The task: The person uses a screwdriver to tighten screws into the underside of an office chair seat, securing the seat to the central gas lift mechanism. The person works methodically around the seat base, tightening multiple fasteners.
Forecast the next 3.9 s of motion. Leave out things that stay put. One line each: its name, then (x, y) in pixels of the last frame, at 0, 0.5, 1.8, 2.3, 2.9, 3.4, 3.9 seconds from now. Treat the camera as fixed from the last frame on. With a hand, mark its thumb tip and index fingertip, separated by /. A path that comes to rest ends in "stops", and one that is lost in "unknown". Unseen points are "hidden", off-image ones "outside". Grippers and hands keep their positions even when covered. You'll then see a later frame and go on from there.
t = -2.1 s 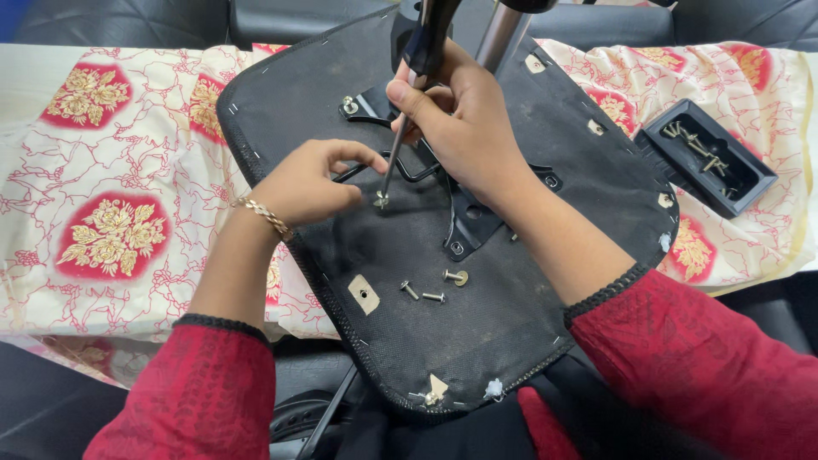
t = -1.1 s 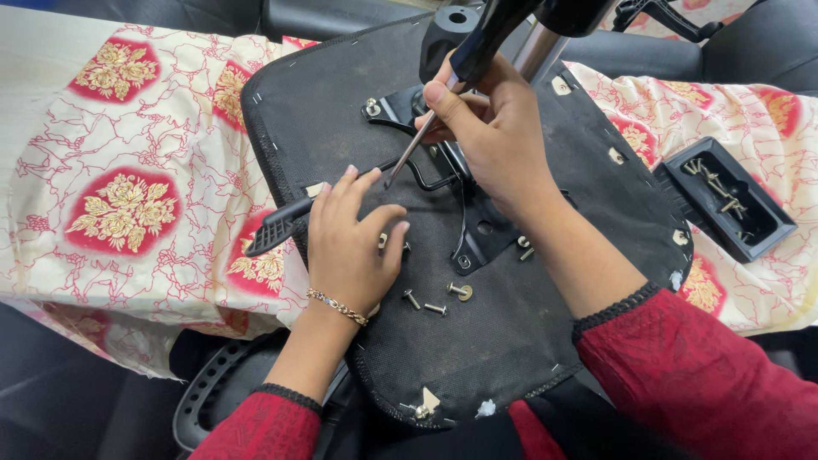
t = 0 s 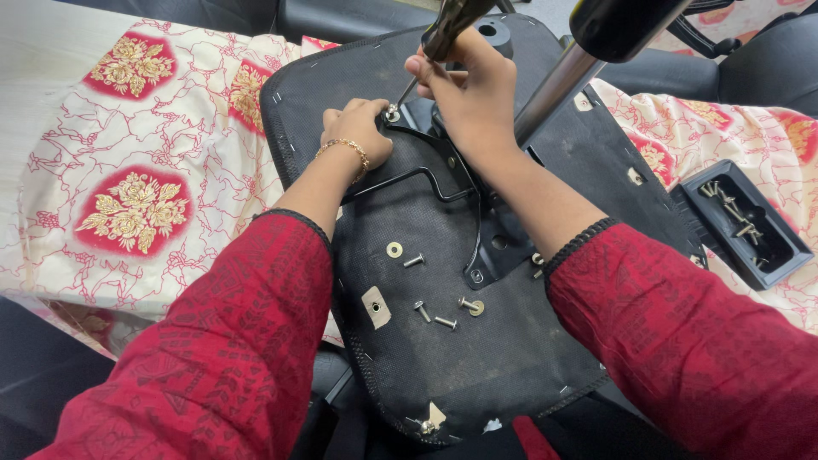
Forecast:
black-handled screwdriver: (437, 43) (428, 37) (410, 17) (381, 10) (387, 5) (402, 5) (357, 23)
left hand: (382, 148)/(389, 107) (390, 157)/(384, 104) (392, 158)/(387, 106) (391, 158)/(385, 105) (395, 161)/(389, 108) stops
right hand: (412, 59)/(422, 53) (408, 51)/(418, 46) (390, 70)/(397, 65) (376, 69)/(381, 66) (389, 54)/(386, 56) (393, 50)/(394, 47) (380, 81)/(384, 72)

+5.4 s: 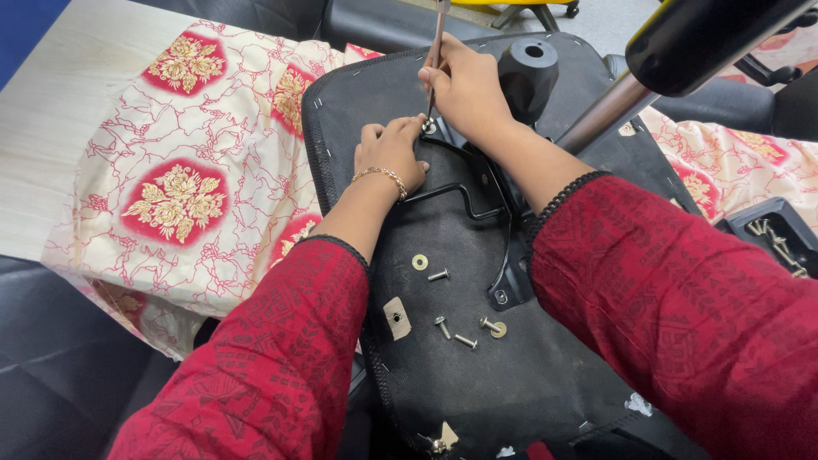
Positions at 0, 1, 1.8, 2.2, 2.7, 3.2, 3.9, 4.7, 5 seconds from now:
black-handled screwdriver: (440, 26) (431, 31) (428, 16) outside outside outside outside outside outside
left hand: (424, 171)/(422, 117) (423, 171)/(421, 115) (409, 68)/(410, 43) (432, 43)/(438, 14) (431, 43)/(437, 25) (445, 43)/(448, 27) (441, 10)/outside (462, 2)/outside (461, 2)/outside
right hand: (425, 70)/(430, 65) (420, 71)/(425, 68) (417, 75)/(415, 62) (421, 76)/(426, 74) (429, 79)/(428, 85) (432, 76)/(431, 79) (431, 84)/(428, 89) stops

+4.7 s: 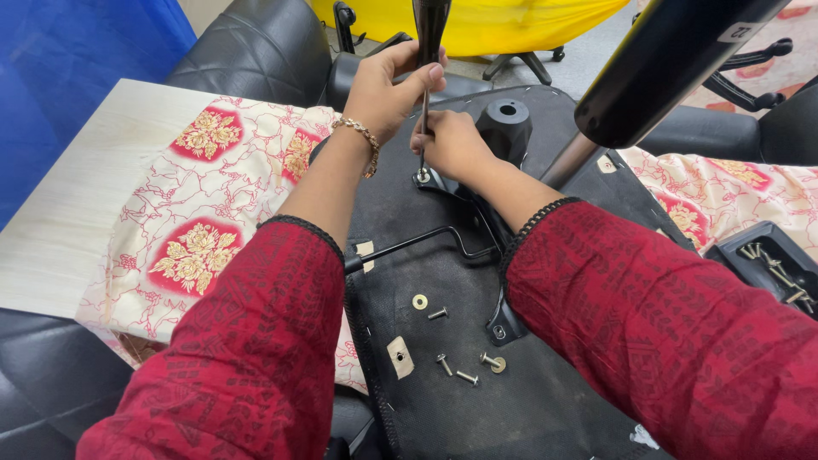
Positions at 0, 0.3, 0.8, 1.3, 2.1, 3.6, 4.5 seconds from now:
black-handled screwdriver: (428, 54) (428, 52) (419, 57) (428, 50) (423, 70) (451, 80) (454, 94)
left hand: (440, 71)/(442, 55) (440, 71)/(435, 55) (439, 71)/(421, 55) (422, 62)/(419, 22) (407, 187)/(415, 168) (422, 177)/(423, 173) (422, 175)/(409, 176)
right hand: (421, 139)/(420, 143) (419, 138)/(419, 144) (414, 140)/(416, 145) (417, 120)/(413, 130) (412, 138)/(413, 141) (431, 148)/(435, 145) (432, 170)/(432, 168)

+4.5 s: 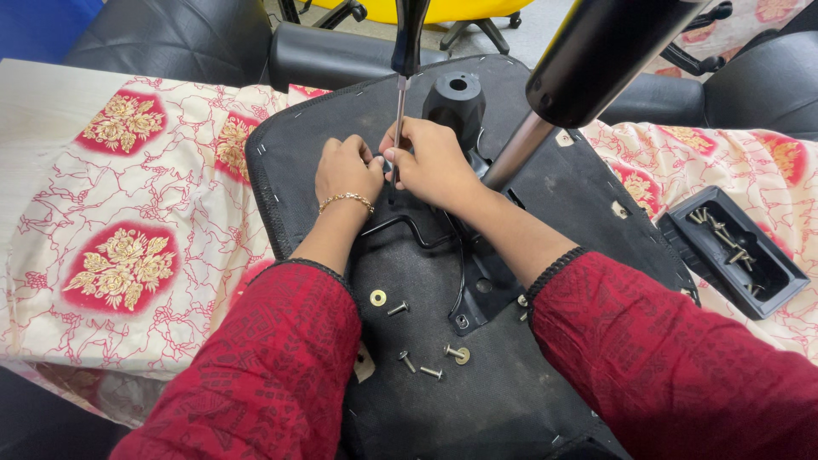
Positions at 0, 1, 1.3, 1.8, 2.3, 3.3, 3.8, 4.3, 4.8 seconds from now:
black-handled screwdriver: (404, 70) (417, 78) (415, 85) (406, 82) (385, 58) (394, 222) (450, 258) (527, 255) (561, 249)
black office chair seat with gas lift: (465, 266) (465, 266) (465, 266) (465, 266) (465, 266) (465, 266) (465, 266) (480, 255) (480, 252)
silver screw: (386, 165) hidden hidden hidden (361, 173) (464, 454) (506, 418) (556, 411) (606, 403)
silver washer: (368, 165) (368, 165) (359, 177) hidden hidden hidden hidden hidden (586, 371)
left hand: (378, 159)/(365, 161) (349, 176)/(337, 150) (358, 176)/(359, 158) (357, 183)/(352, 175) (356, 165)/(348, 157) (420, 341)/(418, 329) (443, 327)/(434, 315) (494, 312)/(458, 273) (393, 337)/(331, 329)
right hand: (387, 153)/(387, 151) (397, 162)/(395, 160) (394, 166)/(393, 164) (392, 165)/(388, 161) (396, 146)/(389, 138) (463, 310)/(451, 296) (517, 332)/(508, 311) (595, 311)/(591, 288) (622, 275)/(617, 259)

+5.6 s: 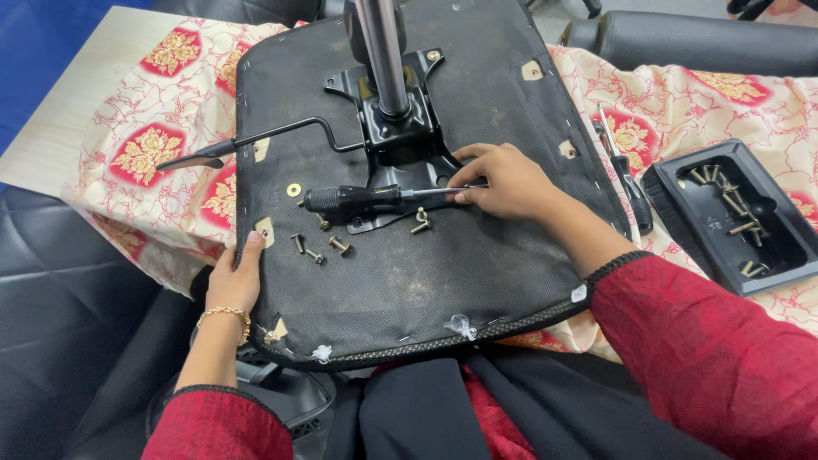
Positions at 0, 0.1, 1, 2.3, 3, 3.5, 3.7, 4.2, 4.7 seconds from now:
black-handled screwdriver: (390, 195) (383, 193) (374, 198) (491, 115) (580, 72) (553, 22) (553, 0) outside outside
black office chair seat with gas lift: (409, 179) (401, 180) (393, 178) (383, 190) stops
left hand: (253, 237)/(239, 247) (250, 234)/(239, 246) (234, 215)/(213, 226) (446, 235)/(448, 207) (438, 233)/(435, 211) (438, 228)/(436, 206) stops
right hand: (459, 200)/(449, 187) (454, 199)/(445, 189) (446, 213)/(435, 199) (497, 165)/(500, 195) (511, 92)/(491, 107) (478, 40)/(475, 44) (482, 28)/(474, 37) (479, 27)/(473, 34) (470, 22)/(464, 28)

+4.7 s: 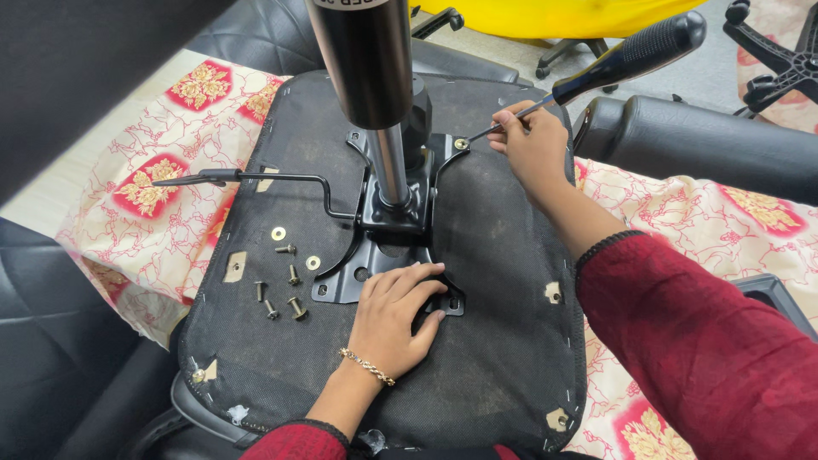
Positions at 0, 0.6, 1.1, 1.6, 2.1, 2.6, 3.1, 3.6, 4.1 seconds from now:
black-handled screwdriver: (573, 87) (556, 66) (511, 39) (486, 34) (493, 39) (506, 40) (495, 40) (485, 38) (480, 44)
left hand: (439, 316)/(438, 294) (440, 317)/(439, 293) (441, 316)/(440, 293) (445, 290)/(445, 284) (465, 139)/(463, 111) (456, 154)/(457, 129) (459, 136)/(465, 112) (474, 90)/(465, 53) (480, 66)/(484, 60)
right hand: (503, 114)/(496, 118) (492, 108)/(489, 113) (474, 101)/(477, 105) (462, 101)/(465, 103) (475, 105)/(479, 104) (474, 101)/(477, 102) (470, 102)/(472, 104) (476, 99)/(474, 96) (477, 110)/(469, 100)

